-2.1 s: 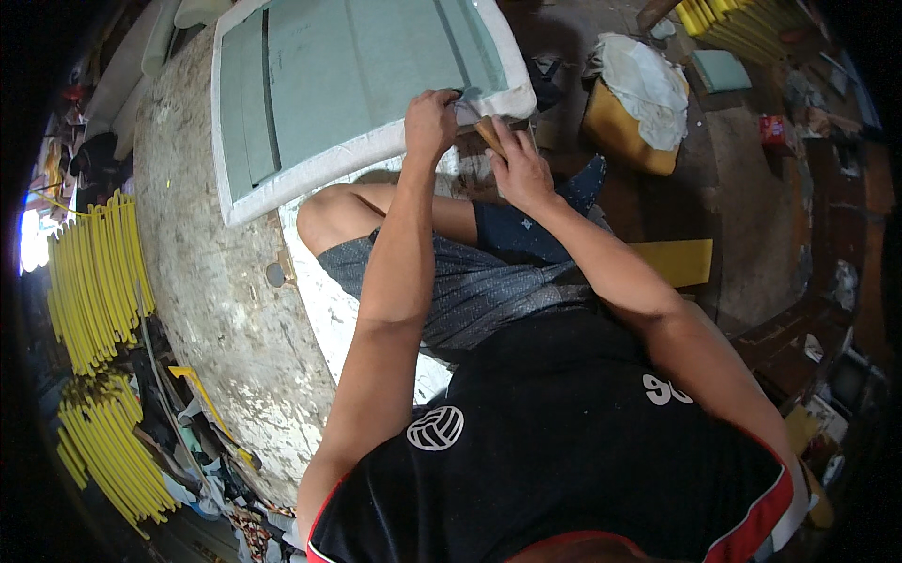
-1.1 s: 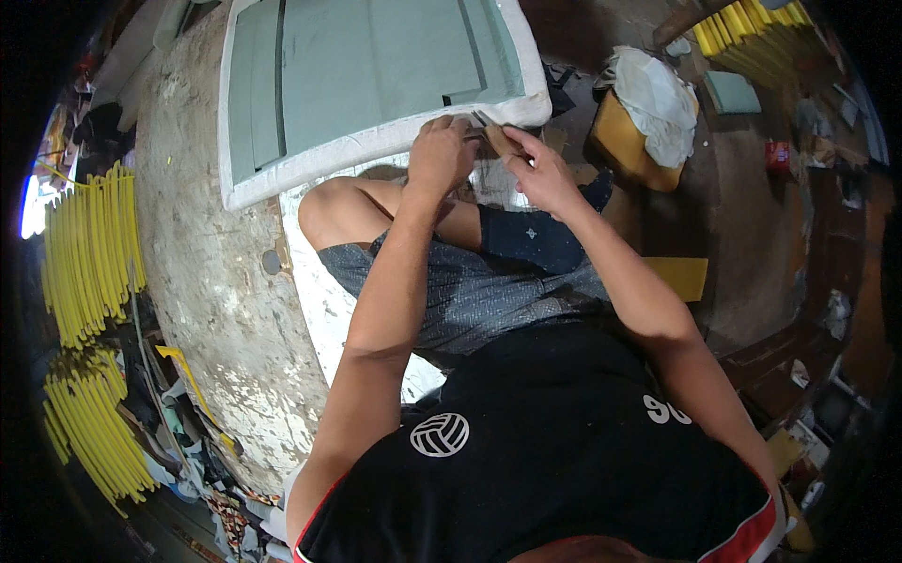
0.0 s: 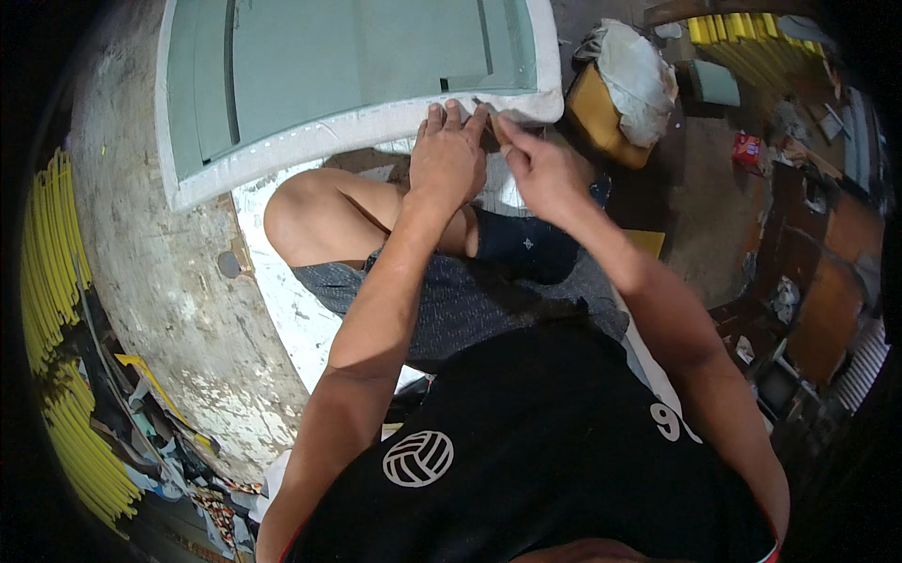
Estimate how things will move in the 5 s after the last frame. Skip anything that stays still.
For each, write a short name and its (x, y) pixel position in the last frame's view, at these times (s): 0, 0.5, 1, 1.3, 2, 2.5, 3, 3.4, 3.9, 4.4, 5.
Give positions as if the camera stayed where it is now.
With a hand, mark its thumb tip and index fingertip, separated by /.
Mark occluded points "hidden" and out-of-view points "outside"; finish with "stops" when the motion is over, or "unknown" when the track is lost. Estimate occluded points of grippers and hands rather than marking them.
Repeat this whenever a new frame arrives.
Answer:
wooden-handled pronged tool: (500, 131) (494, 125) (498, 124) (487, 124) (492, 115) (482, 117) (482, 116) (492, 123) (505, 148) (505, 145) (498, 135)
left hand: (478, 147)/(480, 105) (470, 133)/(477, 100) (469, 117)/(467, 96) (461, 116)/(459, 87) (470, 110)/(471, 76) (463, 120)/(464, 80) (460, 118)/(461, 84) (456, 105)/(461, 83) (458, 95)/(462, 78) (452, 100)/(455, 84) (449, 132)/(442, 90)
right hand: (510, 152)/(507, 121) (506, 152)/(498, 115) (506, 147)/(505, 112) (480, 142)/(489, 106) (486, 112)/(498, 84) (483, 120)/(478, 107) (486, 123)/(475, 114) (495, 144)/(504, 118) (512, 173)/(518, 142) (512, 168)/(517, 137) (505, 160)/(516, 128)

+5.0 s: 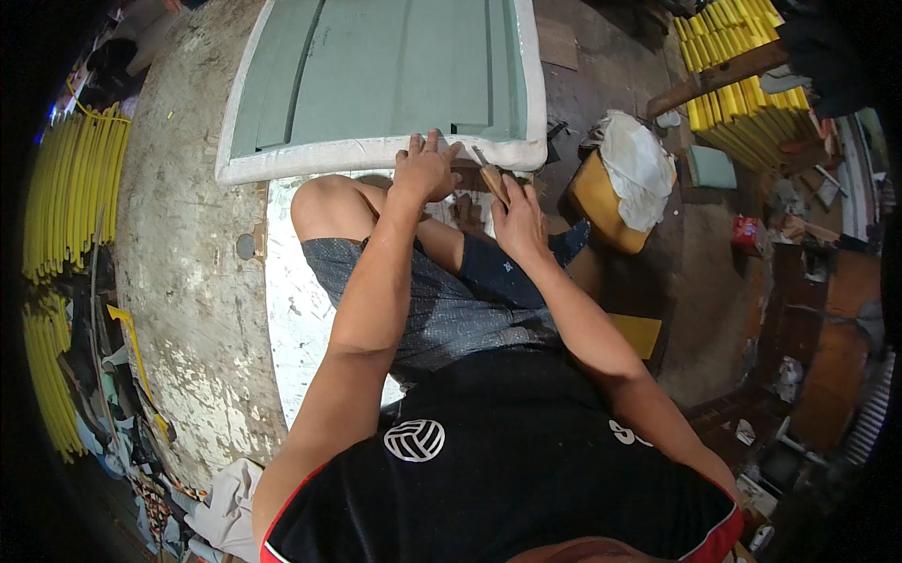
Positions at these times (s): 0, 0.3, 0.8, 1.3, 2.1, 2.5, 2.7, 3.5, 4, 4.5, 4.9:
right hand: (497, 201)/(509, 176) (493, 195)/(507, 172) (493, 186)/(507, 168) (495, 189)/(507, 167) (505, 172)/(486, 191) (496, 172)/(481, 199) (489, 170)/(478, 199) (499, 182)/(493, 200) (488, 178)/(480, 198) (493, 172)/(485, 194) (495, 176)/(487, 198)

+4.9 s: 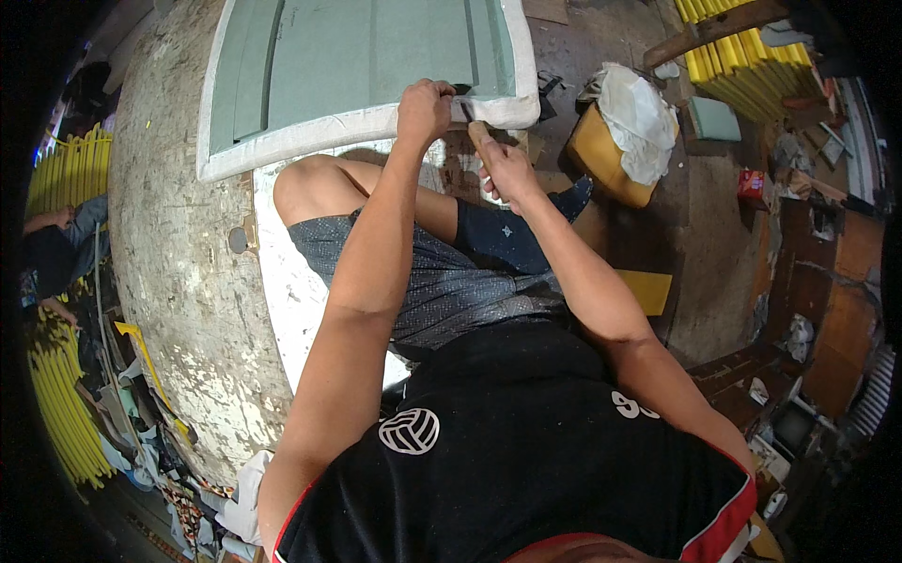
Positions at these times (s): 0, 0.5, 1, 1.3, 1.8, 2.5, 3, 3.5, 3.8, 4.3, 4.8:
wooden-handled pronged tool: (478, 135) (477, 134) (477, 134) (474, 153) (477, 139) (524, 146) (481, 138) stops
left hand: (446, 96)/(451, 93) (450, 99)/(454, 93) (447, 100)/(454, 95) (450, 99)/(454, 94) (449, 102)/(452, 95) (472, 133)/(469, 112) (455, 149)/(445, 123) (460, 157)/(458, 109) (458, 151)/(459, 107) stops
right hand: (486, 136)/(480, 160) (481, 134)/(475, 159) (481, 131)/(475, 158) (480, 135)/(462, 148) (471, 154)/(484, 143) (514, 159)/(518, 156) (488, 157)/(495, 135) (479, 141)/(479, 124) (483, 134)/(482, 121) (478, 150)/(483, 135) (474, 143)/(478, 125)

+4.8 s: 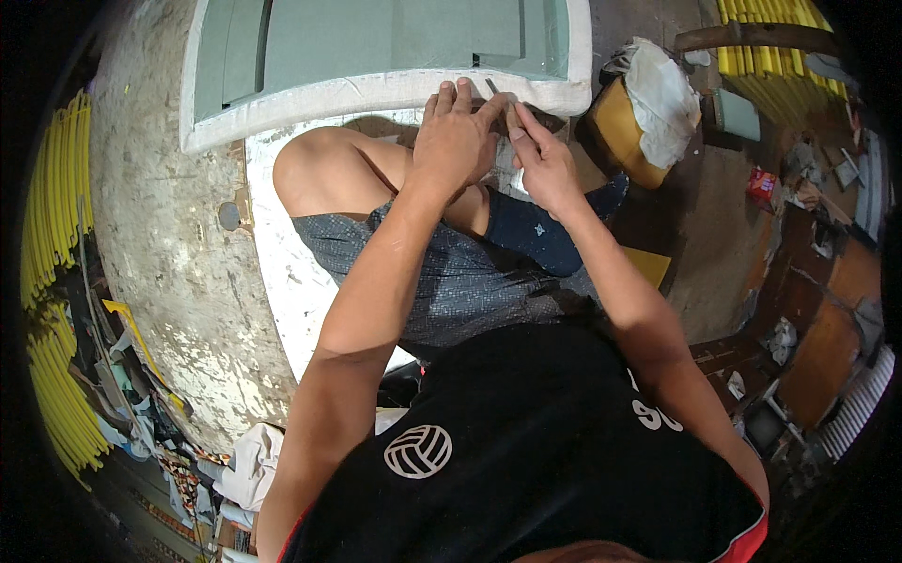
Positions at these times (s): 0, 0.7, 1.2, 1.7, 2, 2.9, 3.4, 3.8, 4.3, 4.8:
wooden-handled pronged tool: (512, 118) (513, 110) (510, 109) (503, 109) (503, 108) (504, 102) (505, 122) (567, 123) (492, 110) (493, 107)
left hand: (486, 129)/(497, 87) (491, 129)/(504, 86) (488, 127)/(503, 85) (487, 123)/(489, 82) (484, 119)/(488, 80) (482, 120)/(482, 83) (477, 118)/(479, 82) (482, 108)/(483, 76) (467, 125)/(461, 80) (468, 119)/(469, 78)
right hand: (511, 126)/(514, 102) (514, 125)/(519, 100) (512, 127)/(516, 91) (506, 125)/(512, 104) (505, 124)/(513, 103) (517, 103)/(513, 117) (518, 100)/(495, 132) (573, 126)/(553, 130) (493, 131)/(500, 101) (498, 121)/(496, 97)

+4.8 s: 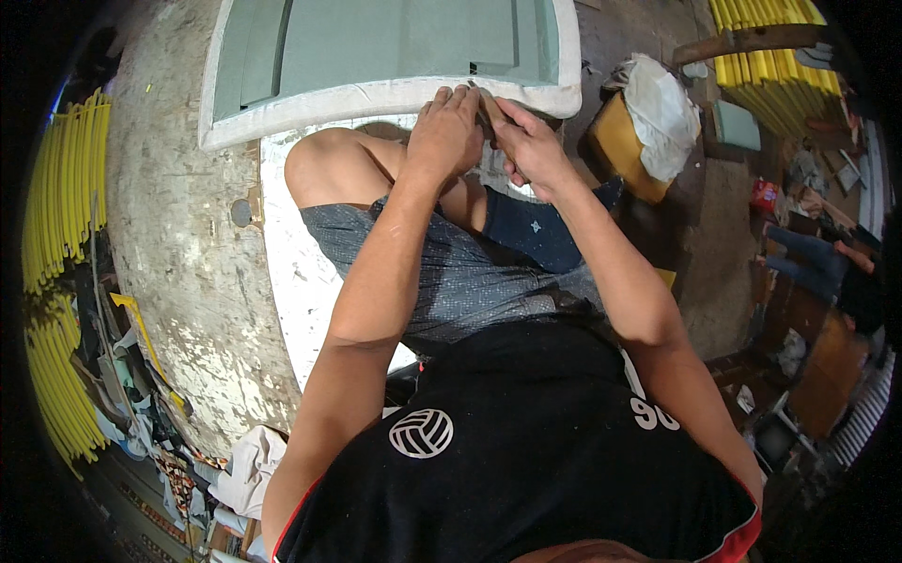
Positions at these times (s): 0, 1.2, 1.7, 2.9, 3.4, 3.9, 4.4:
left hand: (470, 125)/(470, 87) (470, 118)/(475, 92) (469, 113)/(478, 86) (465, 110)/(467, 83) (465, 112)/(465, 93) (460, 107)/(461, 93) (457, 131)/(455, 93)
right hand: (496, 124)/(496, 104) (493, 132)/(498, 115) (496, 131)/(495, 104) (489, 117)/(482, 134) (491, 112)/(479, 138) (518, 98)/(490, 122) (502, 132)/(499, 120)

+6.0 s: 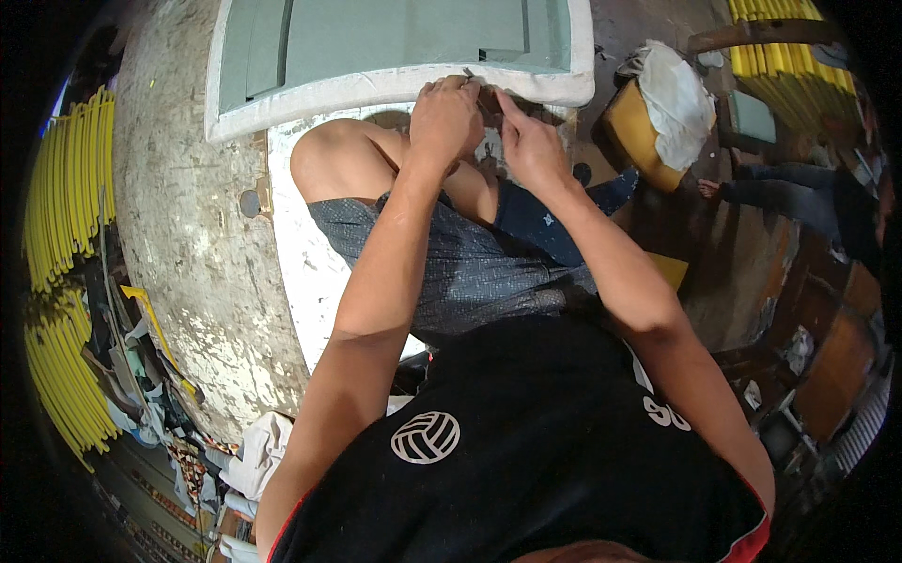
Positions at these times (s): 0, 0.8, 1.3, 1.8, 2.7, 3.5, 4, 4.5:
wooden-handled pronged tool: (488, 101) (483, 94) (487, 100) (544, 112) (469, 97) stops
left hand: (469, 104)/(473, 80) (465, 101)/(467, 76) (467, 102)/(467, 80) (463, 86)/(460, 70) (448, 113)/(447, 80) (453, 110)/(451, 79) (456, 104)/(453, 81) (454, 100)/(455, 79)
right hand: (502, 122)/(501, 93) (495, 111)/(501, 99) (497, 105)/(499, 118) (557, 95)/(529, 115) (473, 110)/(476, 93) (476, 106)/(477, 93) (471, 115)/(476, 94) (478, 107)/(471, 73)

